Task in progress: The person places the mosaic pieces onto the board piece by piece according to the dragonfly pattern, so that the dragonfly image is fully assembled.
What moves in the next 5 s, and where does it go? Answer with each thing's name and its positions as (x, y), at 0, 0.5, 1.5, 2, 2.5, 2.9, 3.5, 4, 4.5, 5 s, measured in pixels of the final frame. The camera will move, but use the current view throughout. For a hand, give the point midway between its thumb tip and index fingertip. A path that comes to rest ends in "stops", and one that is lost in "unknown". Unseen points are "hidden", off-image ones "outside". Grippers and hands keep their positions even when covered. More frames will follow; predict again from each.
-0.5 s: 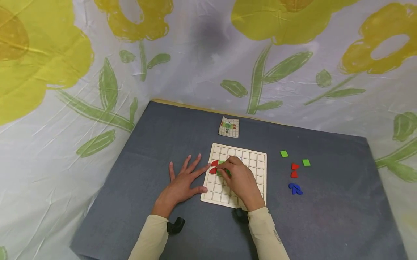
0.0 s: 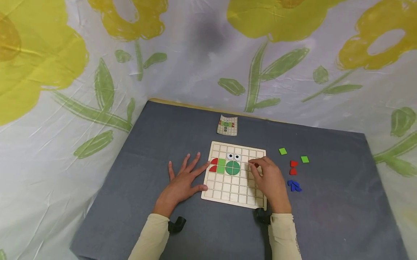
light green square tile: (283, 151) (283, 151) (283, 151) (282, 151) (274, 151) (261, 157) (246, 165) stops
right hand: (243, 163) (271, 161) (277, 152) (276, 151) (268, 150) (255, 156) (240, 165) stops

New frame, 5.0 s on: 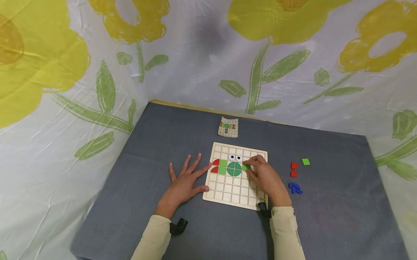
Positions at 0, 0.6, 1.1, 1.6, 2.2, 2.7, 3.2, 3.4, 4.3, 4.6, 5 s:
red quarter-circle tile: (295, 165) (295, 165) (295, 165) (295, 165) (287, 160) (262, 161) (256, 166) (255, 167) stops
right hand: (239, 167) (245, 163) (285, 160) (288, 164) (279, 159) (255, 162) (249, 165) (248, 165) stops

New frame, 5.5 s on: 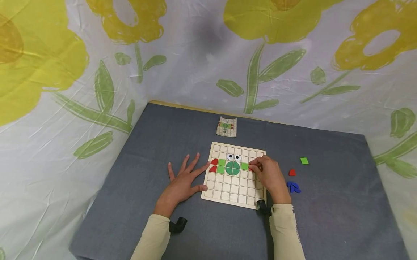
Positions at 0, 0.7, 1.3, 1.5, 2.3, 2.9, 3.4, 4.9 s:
light green square tile: (304, 160) (304, 160) (304, 160) (304, 160) (304, 161) (299, 161) (271, 159) (243, 174)
right hand: (244, 166) (250, 163) (279, 156) (288, 156) (298, 161) (294, 159) (266, 158) (238, 175)

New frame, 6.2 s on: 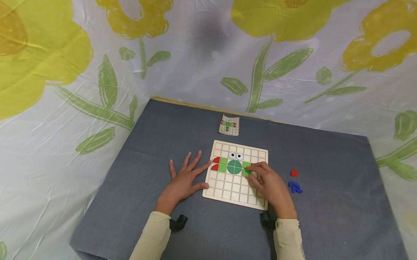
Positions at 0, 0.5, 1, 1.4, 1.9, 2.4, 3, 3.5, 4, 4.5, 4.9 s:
red quarter-circle tile: (294, 173) (294, 173) (294, 173) (293, 173) (292, 170) (291, 170) (275, 170) (262, 171) (256, 173) (254, 173) (253, 174)
right hand: (242, 173) (260, 169) (286, 168) (288, 171) (287, 170) (287, 170) (272, 168) (258, 172) (252, 173) (250, 173) (249, 174)

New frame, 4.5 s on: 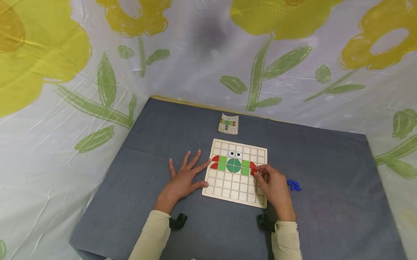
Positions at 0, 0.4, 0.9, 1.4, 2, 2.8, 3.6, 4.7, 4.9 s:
small blue half-circle tile: (290, 182) (290, 182) (290, 182) (290, 182) (290, 182) hidden (291, 182) (260, 174) (251, 175)
right hand: (249, 172) (248, 173) (248, 173) (249, 174) (248, 174) (259, 171) (283, 180) (254, 174) (244, 174)

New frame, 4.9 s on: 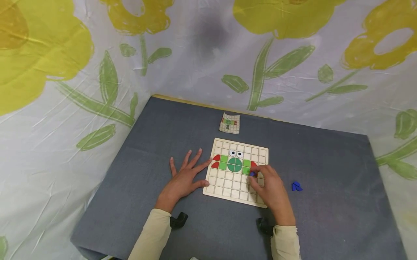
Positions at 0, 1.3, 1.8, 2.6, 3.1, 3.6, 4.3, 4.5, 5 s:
small blue half-circle tile: (252, 174) (232, 176) stops
right hand: (245, 174) (224, 177) (224, 177) (222, 178) (225, 177) (247, 173) (283, 182) stops

